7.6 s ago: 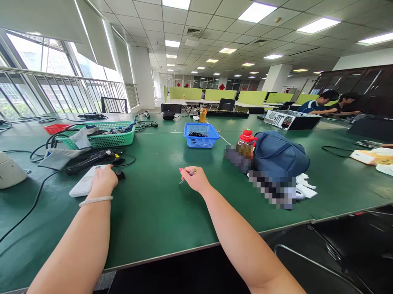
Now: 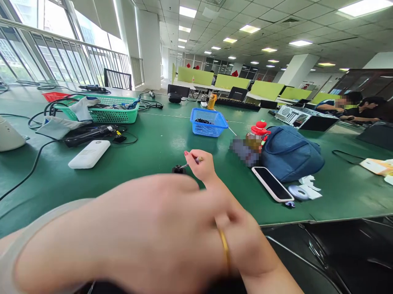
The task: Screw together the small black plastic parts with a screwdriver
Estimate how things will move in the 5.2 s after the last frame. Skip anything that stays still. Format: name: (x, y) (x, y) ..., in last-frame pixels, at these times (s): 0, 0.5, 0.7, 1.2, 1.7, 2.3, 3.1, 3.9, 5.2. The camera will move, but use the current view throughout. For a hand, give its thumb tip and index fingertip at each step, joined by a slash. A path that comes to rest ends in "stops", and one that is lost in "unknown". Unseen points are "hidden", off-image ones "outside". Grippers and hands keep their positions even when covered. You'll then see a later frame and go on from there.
small screwdriver: (192, 163) (192, 160) (193, 161) (192, 162) (187, 166) (193, 159) (193, 155) (191, 155) (192, 152)
right hand: (186, 152)/(195, 165) (187, 149)/(194, 163) (187, 149)/(194, 163) (183, 154)/(191, 166) (178, 160)/(185, 170) (189, 148)/(188, 163) (190, 147)/(194, 153) (181, 155)/(186, 158) (188, 150)/(189, 136)

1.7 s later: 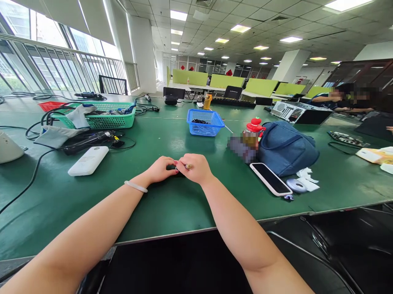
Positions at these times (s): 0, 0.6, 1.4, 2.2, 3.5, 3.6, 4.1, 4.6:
small screwdriver: (185, 167) (190, 159) (190, 156) stops
left hand: (180, 171)/(178, 172) (178, 170)/(178, 167) (178, 170)/(181, 164) stops
right hand: (176, 162)/(183, 171) (185, 149)/(186, 164) (186, 148)/(191, 154) (178, 156)/(183, 159) (185, 151)/(185, 138) (185, 151)/(184, 138) (187, 151)/(186, 138) (184, 152)/(182, 141)

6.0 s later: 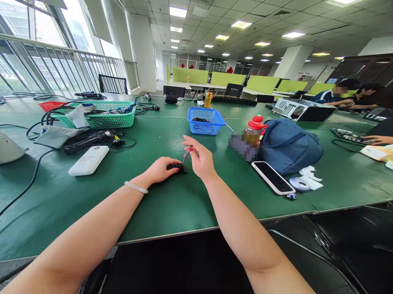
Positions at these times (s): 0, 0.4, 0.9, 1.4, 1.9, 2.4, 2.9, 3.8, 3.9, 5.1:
right hand: (189, 148)/(182, 137) (188, 146)/(186, 141) (186, 147)/(184, 141) (189, 146)/(187, 137) (185, 151)/(184, 142) (184, 151)/(185, 143) (189, 146)/(193, 140) (187, 149)/(186, 140) stops

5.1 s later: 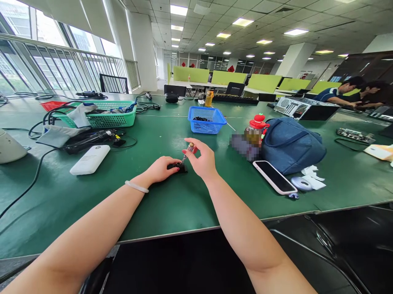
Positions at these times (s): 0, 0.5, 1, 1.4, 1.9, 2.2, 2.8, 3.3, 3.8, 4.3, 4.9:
small screwdriver: (188, 152) (188, 153) (188, 155) (186, 155) (181, 159) (181, 158) (182, 158) (179, 160) (177, 166) (175, 171) (179, 168)
right hand: (184, 149)/(183, 140) (187, 149)/(185, 140) (190, 149)/(184, 139) (191, 150)/(182, 144) (184, 156)/(172, 157) (184, 153)/(174, 153) (182, 157)/(174, 154) (180, 158)/(170, 156) (164, 188)/(155, 193) (164, 197)/(157, 200) (166, 192)/(158, 195)

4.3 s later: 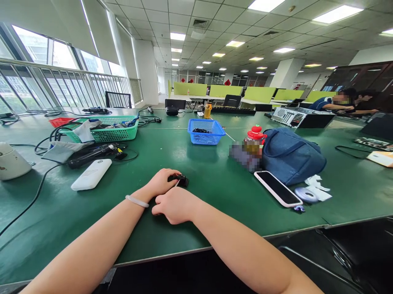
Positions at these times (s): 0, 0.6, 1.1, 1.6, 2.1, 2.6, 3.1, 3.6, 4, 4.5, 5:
small screwdriver: (176, 185) (180, 181) (177, 180) (183, 175) (191, 165) (193, 167) (192, 170) (196, 167) (195, 166) (191, 168) (194, 168)
black plastic block: (181, 179) (182, 178) (180, 178) (172, 179) (180, 177) (180, 176) (180, 176) (182, 175) (180, 178) (180, 180) (173, 179)
square black plastic frame: hidden hidden hidden hidden (173, 179) (172, 179) (177, 179) (177, 175) (162, 174) hidden hidden
left hand: (176, 180)/(182, 176) (176, 181)/(179, 177) (176, 182)/(177, 176) (176, 183)/(178, 179) (177, 183)/(179, 169) (178, 185)/(180, 168) (179, 182)/(180, 167) (178, 179)/(180, 166) (165, 175)/(160, 162) (184, 183)/(185, 169) (171, 181)/(180, 175)
right hand: (165, 212)/(158, 216) (167, 207)/(159, 210) (165, 207)/(157, 211) (179, 177)/(175, 179) (203, 157)/(203, 156) (201, 157)/(200, 157) (202, 158)/(201, 156) (209, 155)/(209, 153) (202, 158)/(202, 156) (195, 157)/(192, 158) (200, 155)/(197, 156)

